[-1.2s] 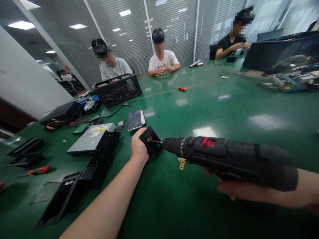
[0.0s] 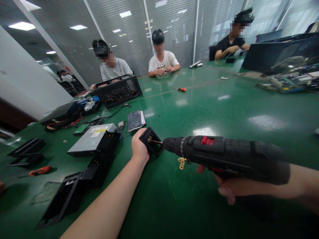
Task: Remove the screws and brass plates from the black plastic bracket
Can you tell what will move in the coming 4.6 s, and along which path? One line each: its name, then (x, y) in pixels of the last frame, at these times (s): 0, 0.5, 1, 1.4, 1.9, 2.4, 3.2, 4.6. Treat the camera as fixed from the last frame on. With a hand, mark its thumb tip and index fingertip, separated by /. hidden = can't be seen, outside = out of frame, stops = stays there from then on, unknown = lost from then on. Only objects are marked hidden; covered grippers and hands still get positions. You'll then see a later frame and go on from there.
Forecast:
black cordless drill: (228, 157) (224, 152) (227, 154) stops

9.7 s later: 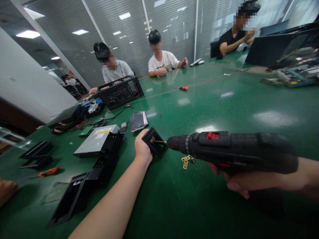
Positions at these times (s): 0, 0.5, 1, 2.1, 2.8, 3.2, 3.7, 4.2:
black cordless drill: (233, 151) (232, 151) (229, 151) (232, 151) (231, 151) (231, 152) (224, 153) (222, 151)
right hand: (231, 190)/(214, 174) (228, 191)/(212, 175) (230, 192)/(211, 176) (231, 191)/(214, 175) (230, 192)/(212, 177) (232, 192)/(213, 176) (232, 202)/(209, 175) (227, 193)/(226, 189)

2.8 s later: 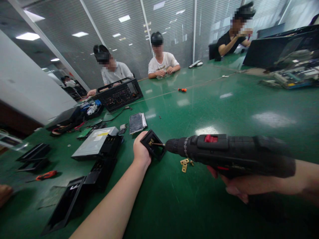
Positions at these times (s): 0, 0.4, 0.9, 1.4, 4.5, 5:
black cordless drill: (231, 154) (231, 154) (224, 155) (222, 153) hidden hidden
right hand: (231, 196)/(211, 180) (232, 196)/(212, 179) (232, 206)/(209, 178) (227, 198)/(226, 193) unknown

